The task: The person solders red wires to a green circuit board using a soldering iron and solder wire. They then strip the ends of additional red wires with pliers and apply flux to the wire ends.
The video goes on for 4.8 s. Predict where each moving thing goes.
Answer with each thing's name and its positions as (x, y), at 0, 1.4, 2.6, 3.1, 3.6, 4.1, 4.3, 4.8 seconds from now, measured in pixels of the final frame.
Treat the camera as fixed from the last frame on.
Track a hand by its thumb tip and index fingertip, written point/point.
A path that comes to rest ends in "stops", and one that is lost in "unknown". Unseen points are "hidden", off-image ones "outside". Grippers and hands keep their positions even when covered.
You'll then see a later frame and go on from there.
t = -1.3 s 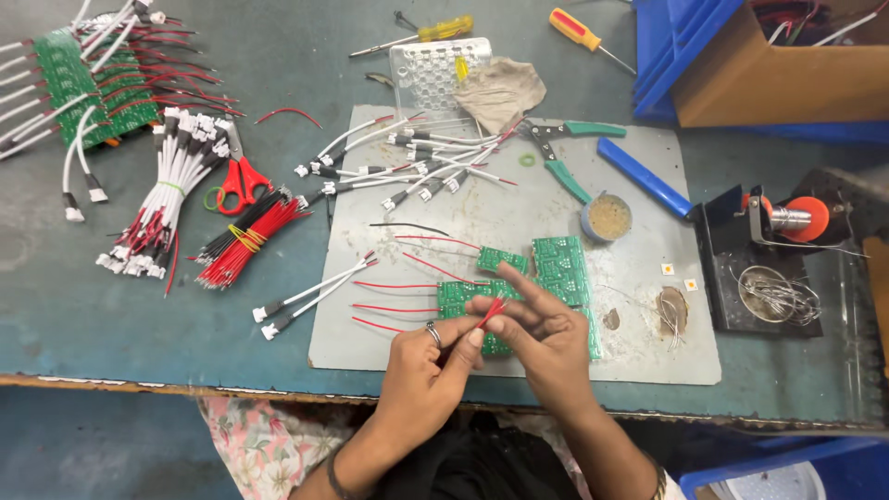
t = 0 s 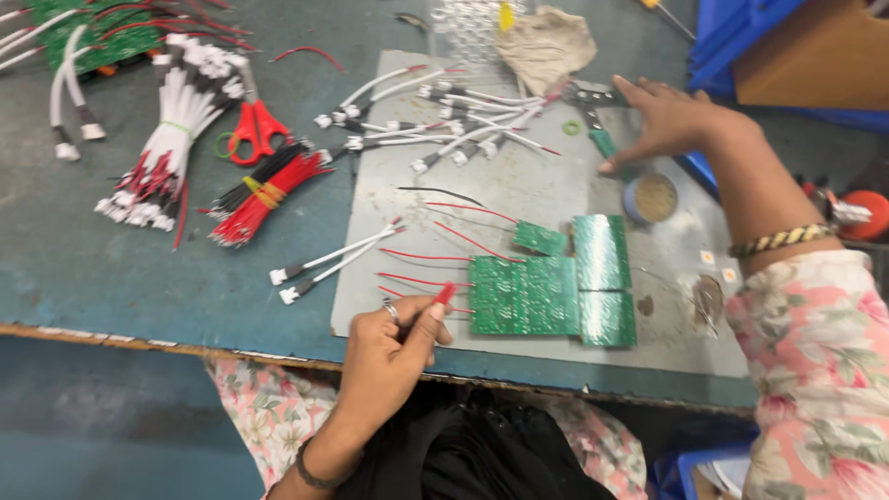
small bunch of short red wires: (439, 299) (451, 341) (445, 354) (440, 356) (394, 354) (339, 357) (329, 358) (325, 359)
green-handled wire stripper pliers: (600, 111) (515, 397) (505, 397) (501, 398) (460, 387) (402, 382) (394, 382) (394, 381)
left hand: (440, 312)/(449, 316) (477, 341)/(482, 346) (470, 358)/(472, 357) (464, 357)/(464, 354) (422, 351)/(426, 348) (363, 350)/(369, 342) (353, 352)/(360, 346) (348, 352)/(356, 345)
right hand: (607, 174)/(615, 76) (539, 462)/(492, 368) (527, 466)/(482, 368) (520, 466)/(482, 366) (489, 464)/(445, 357) (439, 451)/(391, 362) (433, 449)/(387, 357) (431, 447)/(381, 363)

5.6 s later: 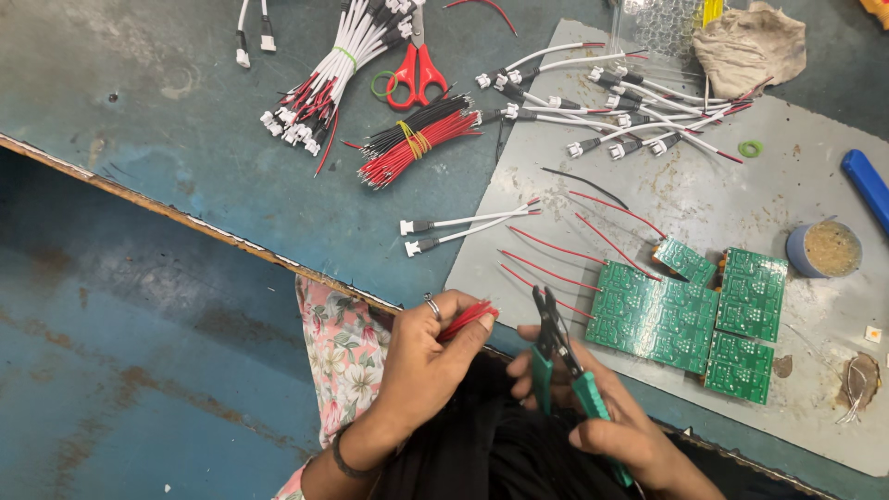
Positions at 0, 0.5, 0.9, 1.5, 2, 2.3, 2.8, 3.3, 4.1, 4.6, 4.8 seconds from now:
small bunch of short red wires: (465, 319) (491, 326) (494, 337) (498, 339) (495, 341) (494, 342) (485, 339) (479, 330) (478, 339) stops
green-handled wire stripper pliers: (564, 361) (568, 384) (567, 388) (568, 391) (565, 393) (562, 391) (555, 387) (560, 385) (552, 384) stops
left hand: (490, 319)/(489, 322) (516, 323)/(510, 321) (524, 336)/(520, 331) (526, 341)/(528, 336) (522, 345)/(525, 338) (523, 342)/(524, 338) (513, 340)/(515, 334) (499, 329)/(494, 317) (508, 335)/(510, 331) stops
right hand: (583, 447)/(528, 337) (598, 469)/(541, 361) (598, 471)/(541, 363) (596, 472)/(532, 363) (584, 467)/(535, 357) (584, 468)/(531, 358) (578, 460)/(524, 359) (588, 465)/(533, 363) (580, 460)/(528, 357) (567, 456)/(526, 351) (567, 455)/(526, 351)

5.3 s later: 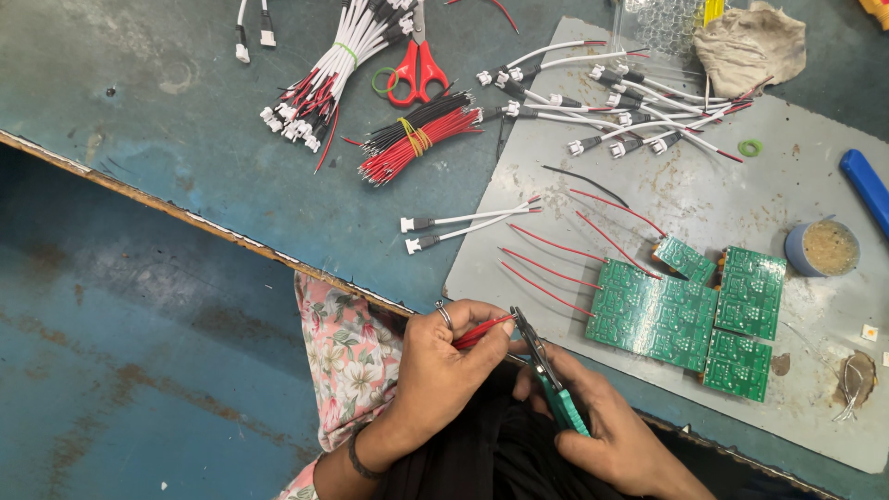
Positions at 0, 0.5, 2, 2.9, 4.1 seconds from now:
right hand: (565, 445)/(521, 349) (582, 448)/(538, 343) (570, 451)/(528, 341) (559, 437)/(516, 342) (574, 453)/(520, 352)

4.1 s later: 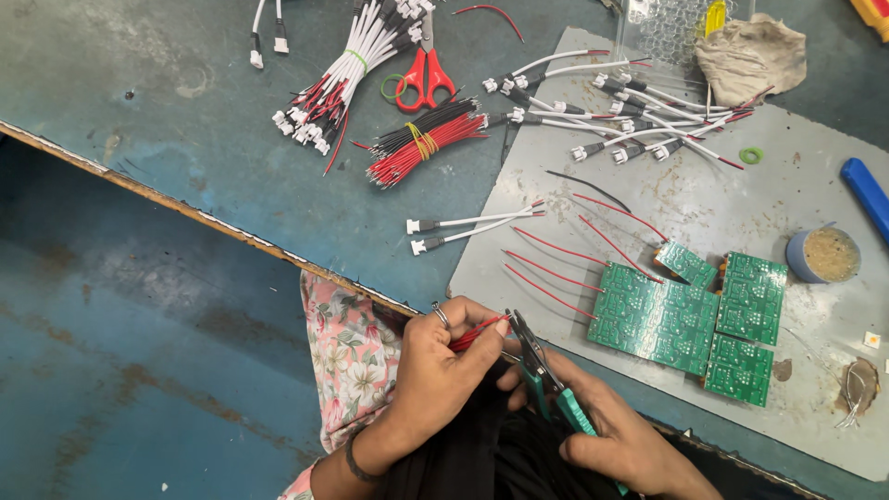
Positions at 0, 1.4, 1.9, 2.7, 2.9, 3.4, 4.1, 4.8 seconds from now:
small bunch of short red wires: (472, 335) (466, 339) (464, 338) (480, 331) (482, 337) (480, 340) (502, 320) (511, 309)
green-handled wire stripper pliers: (547, 379) (542, 375) (542, 371) (552, 378) (553, 378) (551, 379) (689, 360) (844, 101)
left hand: (502, 326)/(501, 331) (498, 333)/(502, 330) (492, 331)/(498, 328) (505, 318)/(498, 317) (509, 325)/(507, 322) (509, 328)/(507, 322) (502, 314)/(511, 315) (508, 314)/(520, 320)
right hand: (574, 454)/(521, 354) (563, 446)/(513, 345) (558, 440)/(513, 346) (576, 452)/(519, 357) (576, 450)/(519, 357) (574, 451)/(525, 349) (691, 443)/(638, 309) (802, 146)/(848, 64)

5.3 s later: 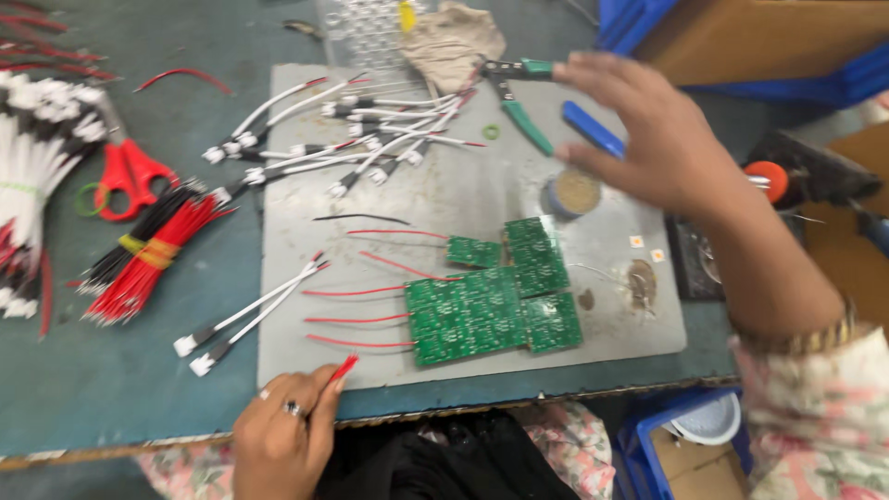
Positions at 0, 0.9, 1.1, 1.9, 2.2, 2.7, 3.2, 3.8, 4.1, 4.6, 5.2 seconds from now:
small bunch of short red wires: (338, 372) (341, 374) (344, 368) (344, 373) (346, 372) (362, 410) (372, 410) (383, 386) (383, 375) (366, 378) (368, 380)
left hand: (339, 379)/(331, 368) (356, 376)/(350, 361) (351, 375)/(351, 351) (341, 372)/(349, 350) (338, 373)/(345, 351) (359, 413)/(349, 401) (374, 415)/(365, 403) (385, 397)/(396, 386) (377, 387)/(401, 389) (370, 395)/(387, 388) (368, 395)/(386, 394)
right hand: (574, 160)/(571, 78) (566, 301)/(564, 240) (565, 301)/(559, 242) (585, 341)/(580, 300) (592, 356)/(581, 327) (546, 340)/(549, 302) (537, 383)/(547, 341) (477, 392)/(467, 354) (416, 385)/(402, 359) (393, 376)/(382, 369) (393, 376)/(382, 368)

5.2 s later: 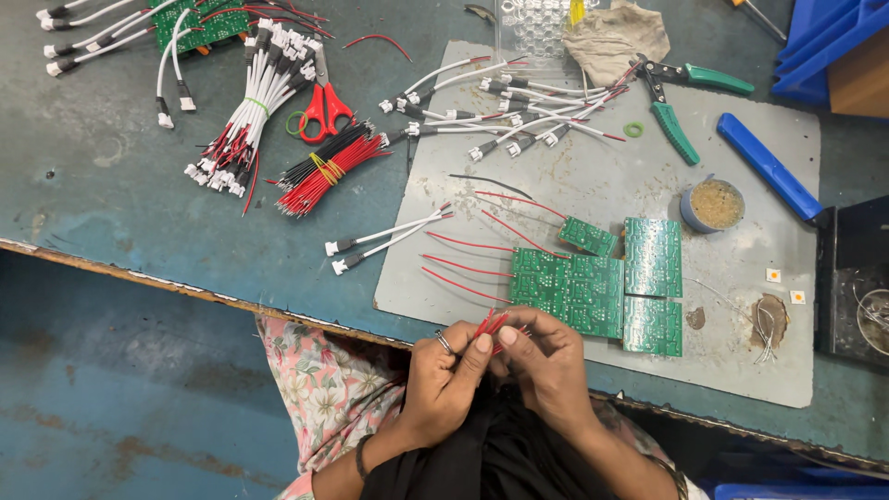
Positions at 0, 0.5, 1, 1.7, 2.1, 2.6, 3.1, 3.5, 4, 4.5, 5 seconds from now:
small bunch of short red wires: (486, 329) (489, 331) (501, 339) (534, 344) (548, 396) (627, 439) (725, 447) (746, 453) (731, 455) (707, 449) (709, 435)
left hand: (486, 338)/(499, 345) (488, 342)/(499, 350) (490, 342)/(498, 350) (437, 309)/(441, 303) (508, 391)/(507, 336) (607, 451)/(608, 435) (687, 462)/(671, 448) (718, 467)/(717, 449) (723, 472)/(720, 449) (713, 462)/(709, 441) (697, 444)/(688, 431)
right hand: (507, 334)/(498, 326) (502, 330)/(498, 328) (502, 353)/(490, 324) (558, 341)/(540, 330) (556, 418)/(542, 403) (626, 454)/(617, 436) (722, 460)/(715, 442) (740, 466)/(791, 442) (738, 468)/(763, 441) (716, 454)/(731, 440) (708, 456)/(688, 404)

